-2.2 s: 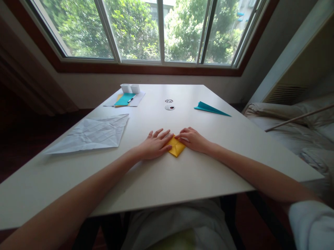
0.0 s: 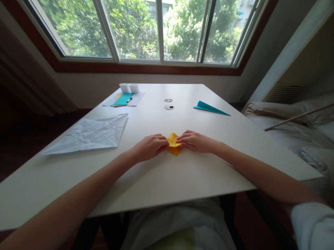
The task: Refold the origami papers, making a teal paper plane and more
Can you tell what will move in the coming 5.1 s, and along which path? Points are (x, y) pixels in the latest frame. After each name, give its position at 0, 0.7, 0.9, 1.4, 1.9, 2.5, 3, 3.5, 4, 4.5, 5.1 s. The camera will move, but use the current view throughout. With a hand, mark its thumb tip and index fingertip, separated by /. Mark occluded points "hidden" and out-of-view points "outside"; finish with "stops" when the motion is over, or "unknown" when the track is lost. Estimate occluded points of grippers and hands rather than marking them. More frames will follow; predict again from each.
yellow origami paper: (174, 144) (174, 143) (174, 144) (176, 146) (176, 146) (175, 145) (174, 143) (172, 138) (173, 136) (173, 140) (174, 140)
left hand: (167, 147)/(169, 150) (167, 141)/(170, 138) (166, 140)/(170, 137) (170, 144)/(177, 143) (168, 146)/(177, 145) (160, 146)/(166, 149) (163, 144)/(167, 138) (163, 137)/(165, 137) (165, 138)/(165, 137) (164, 141)/(164, 140) (168, 144)/(169, 144)
right hand: (181, 147)/(175, 145) (182, 138)/(177, 136) (181, 138)/(175, 132) (179, 140)/(174, 139) (180, 141)/(175, 138) (184, 142)/(176, 138) (183, 141)/(177, 138) (183, 149)/(177, 140) (183, 136)/(182, 138) (182, 140)/(179, 138) (183, 140)/(180, 138)

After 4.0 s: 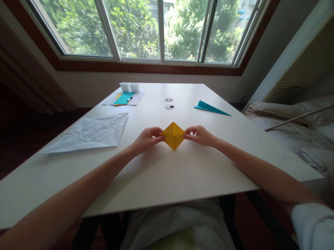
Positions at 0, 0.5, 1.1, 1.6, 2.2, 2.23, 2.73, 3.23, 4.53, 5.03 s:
yellow origami paper: (173, 135) (173, 139) (175, 139) (175, 139) (174, 140) (174, 142) (175, 144) stops
left hand: (166, 137)/(165, 136) (164, 141)/(165, 139) (169, 143)/(170, 144) (172, 146)/(168, 146) (173, 147)/(165, 143) (173, 146)/(165, 143) (174, 151)/(168, 147) (172, 152)/(180, 152) (164, 156)/(178, 149) (161, 157)/(177, 150)
right hand: (184, 135)/(182, 138) (182, 140)/(180, 138) (183, 140)/(181, 138) (183, 140)/(181, 138) (183, 141)/(182, 139) (183, 141)/(183, 140) (184, 143)/(183, 144) (184, 144)/(180, 146) (183, 146)/(182, 148) (190, 150)/(180, 147)

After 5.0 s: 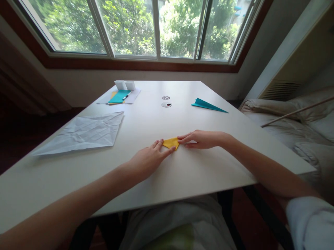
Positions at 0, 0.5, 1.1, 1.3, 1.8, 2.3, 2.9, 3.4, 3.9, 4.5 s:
yellow origami paper: (171, 144) (171, 143) (169, 137) (171, 128) (169, 134) (170, 134) (170, 134) (170, 134) (170, 132) (175, 134)
left hand: (157, 156)/(174, 148) (158, 154)/(173, 148) (165, 134)/(162, 131) (165, 135)/(163, 133) (170, 136)/(168, 136) (172, 136)/(171, 135) (169, 135)/(165, 129) (165, 132)/(168, 130) (170, 141)/(170, 135) (170, 145)/(173, 142)
right hand: (188, 147)/(177, 145) (178, 143)/(174, 140) (177, 139)/(175, 138) (176, 133)/(173, 128) (173, 138)/(166, 133) (173, 141)/(169, 133) (174, 137)/(171, 126) (178, 132)/(173, 129) (176, 135)/(177, 128) (179, 126)/(179, 130)

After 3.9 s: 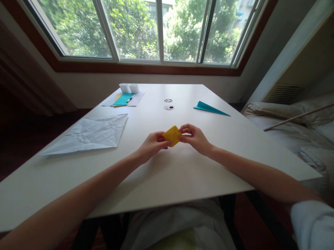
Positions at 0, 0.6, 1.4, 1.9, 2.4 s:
left hand: (173, 143)/(173, 138) (173, 148)/(175, 145) (173, 139)/(172, 141) stops
right hand: (178, 138)/(180, 131) (181, 130)/(181, 133) (178, 136)/(178, 139) stops

